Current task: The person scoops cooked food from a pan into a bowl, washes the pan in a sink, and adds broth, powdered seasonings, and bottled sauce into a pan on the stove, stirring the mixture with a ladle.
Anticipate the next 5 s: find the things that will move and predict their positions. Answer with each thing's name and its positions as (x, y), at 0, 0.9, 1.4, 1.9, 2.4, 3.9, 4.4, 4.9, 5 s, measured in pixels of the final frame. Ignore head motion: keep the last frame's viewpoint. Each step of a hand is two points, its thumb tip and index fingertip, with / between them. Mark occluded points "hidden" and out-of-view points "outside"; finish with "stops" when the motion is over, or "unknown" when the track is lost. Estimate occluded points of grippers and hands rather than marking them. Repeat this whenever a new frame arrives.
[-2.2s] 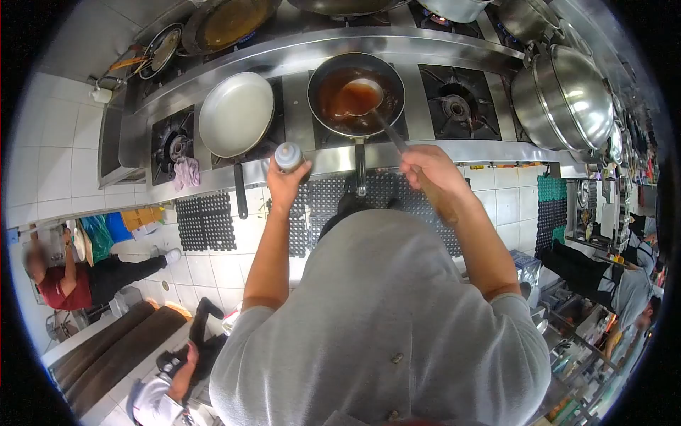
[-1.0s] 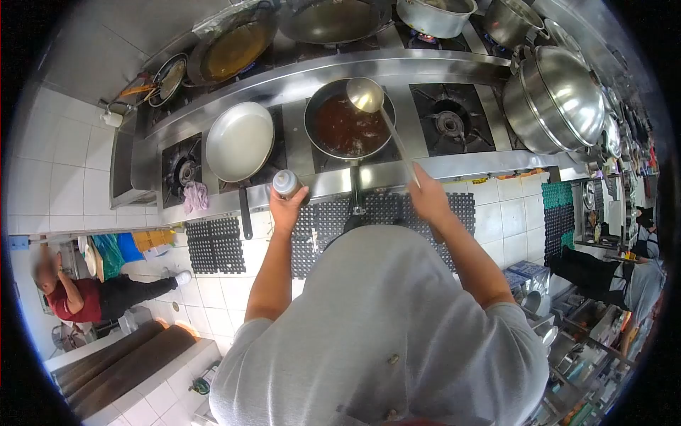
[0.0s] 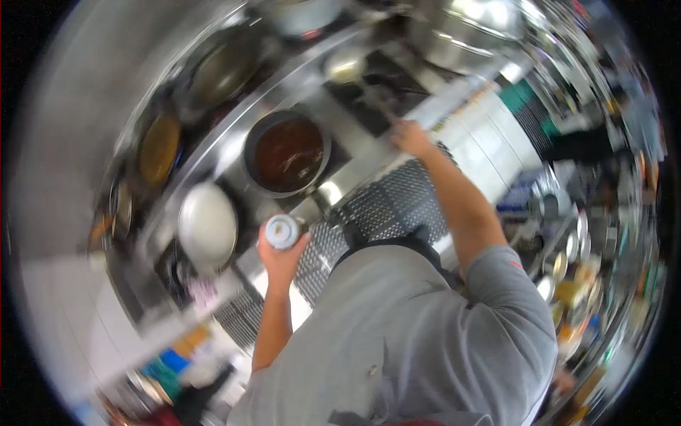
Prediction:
squeeze bottle with gray-blue cap: (282, 231) (576, 296) (569, 293) stops
steel bowl of mixed chopped vegetables: hidden (470, 385) (470, 385) (470, 385) (475, 379) (584, 195) stops
left hand: (308, 235)/(283, 216) (571, 312)/(585, 304) (568, 306)/(580, 302) (504, 365)/(502, 359) (485, 368)/(483, 367) (582, 180)/(580, 184) stops
right hand: (392, 136)/(398, 121) (488, 322)/(484, 320) (478, 337)/(470, 339) (461, 401)/(460, 402) (475, 408)/(477, 406) (591, 241)/(587, 237) stops

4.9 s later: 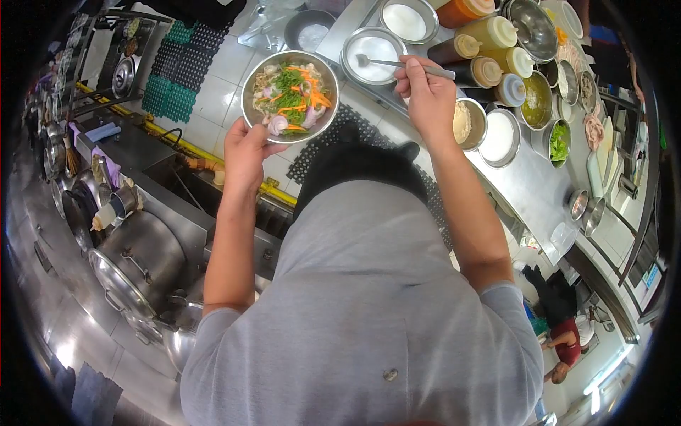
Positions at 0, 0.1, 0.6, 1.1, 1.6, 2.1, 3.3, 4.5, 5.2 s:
steel bowl of mixed chopped vegetables: (291, 97) (291, 97) (295, 96) (299, 97) (312, 98) (321, 99) (336, 97) (366, 99) (366, 105)
small metal spoon: (404, 66) (407, 66) (417, 70) (420, 90) (455, 106) (467, 116) (457, 108) (491, 149) (496, 154)
left hand: (267, 128)/(271, 115) (267, 129)/(271, 116) (270, 126)/(276, 112) (275, 127)/(280, 115) (277, 130)/(283, 116) (285, 129)/(292, 115) (300, 125)/(308, 112) (323, 124)/(330, 112) (327, 130)/(334, 117)
right hand: (413, 61)/(400, 62) (420, 61)/(405, 61) (437, 66)/(419, 64) (421, 95)/(417, 86) (463, 107)/(451, 103) (487, 119)/(473, 112) (471, 108)/(458, 104) (503, 152)/(492, 145) (509, 160)/(499, 151)

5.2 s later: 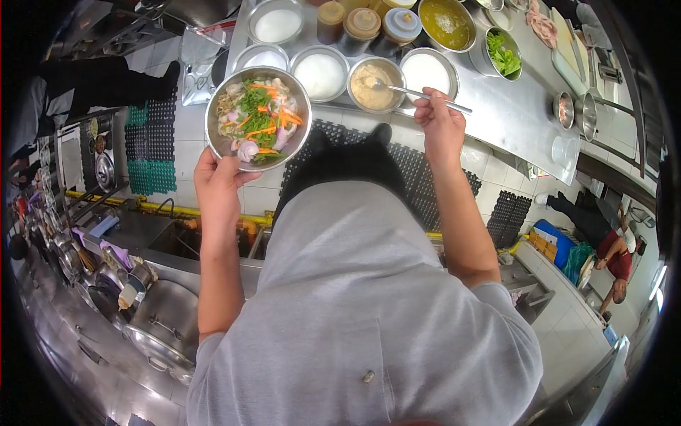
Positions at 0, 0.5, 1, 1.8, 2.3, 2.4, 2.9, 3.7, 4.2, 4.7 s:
steel bowl of mixed chopped vegetables: (257, 118) (265, 118) (254, 118) (522, 154) (539, 133) stops
small metal spoon: (420, 95) (379, 107) (360, 81) hidden hidden hidden hidden hidden hidden hidden
left hand: (234, 156)/(238, 142) (242, 153)/(244, 138) (235, 158)/(233, 139) (513, 176)/(516, 162) (538, 155)/(532, 152) (541, 171)/(534, 170) (626, 176)/(625, 164) (628, 154)/(624, 151) stops
right hand: (437, 93)/(423, 90) (392, 114)/(384, 105) (367, 96)/(364, 94) (511, 227)/(514, 218) (546, 268)/(544, 258) (552, 269)/(549, 259) (585, 256)/(582, 245) (598, 251)/(597, 241) (604, 243)/(600, 236) (613, 217)/(608, 211)

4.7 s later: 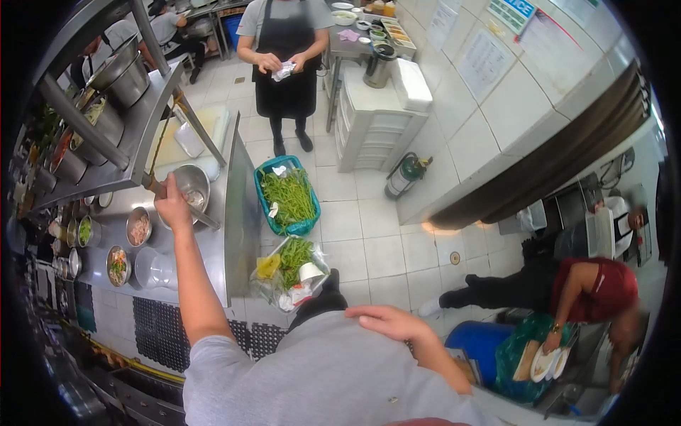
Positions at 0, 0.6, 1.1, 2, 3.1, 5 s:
right hand: (361, 321)/(351, 313) (599, 50)/(624, 64) (598, 43)/(619, 56) (598, 43)/(617, 59) (598, 44)/(612, 57) (595, 41)/(608, 56)

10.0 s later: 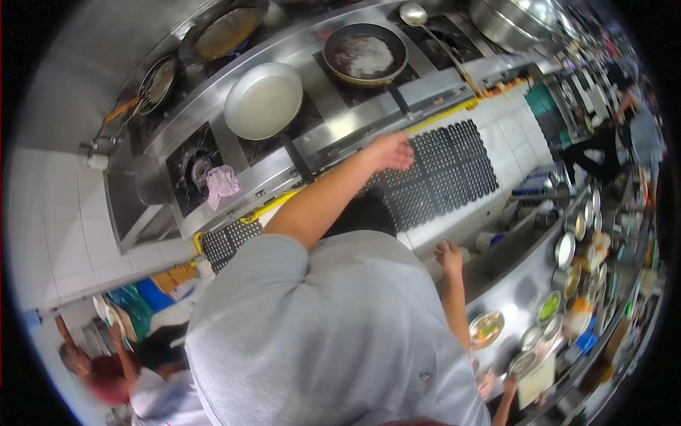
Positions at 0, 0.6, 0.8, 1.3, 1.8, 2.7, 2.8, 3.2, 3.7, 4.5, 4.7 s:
long metal ladle with wooden handle: (447, 51) (447, 51) (446, 49) (449, 32) (427, 65) (424, 52) (422, 54) (416, 70) (433, 64) (431, 70) (434, 51)
left hand: (408, 132)/(408, 142) (406, 93)/(412, 104) (401, 99)/(411, 110) (375, 228)/(376, 238) (360, 196)/(362, 203) (357, 215)/(355, 215) (360, 207)/(360, 209) (358, 223)/(356, 226) (362, 228)/(361, 227) (367, 192)/(366, 197) (368, 199)/(362, 206)
right hand: (443, 241)/(441, 241) (468, 123)/(471, 119) (469, 80)/(476, 72) (477, 72)/(474, 70) (459, 96)/(455, 84) (460, 88)/(454, 75) (456, 90)/(452, 77) (434, 84)/(431, 87) (459, 83)/(454, 86) (466, 112)/(462, 104) (468, 102)/(467, 97)

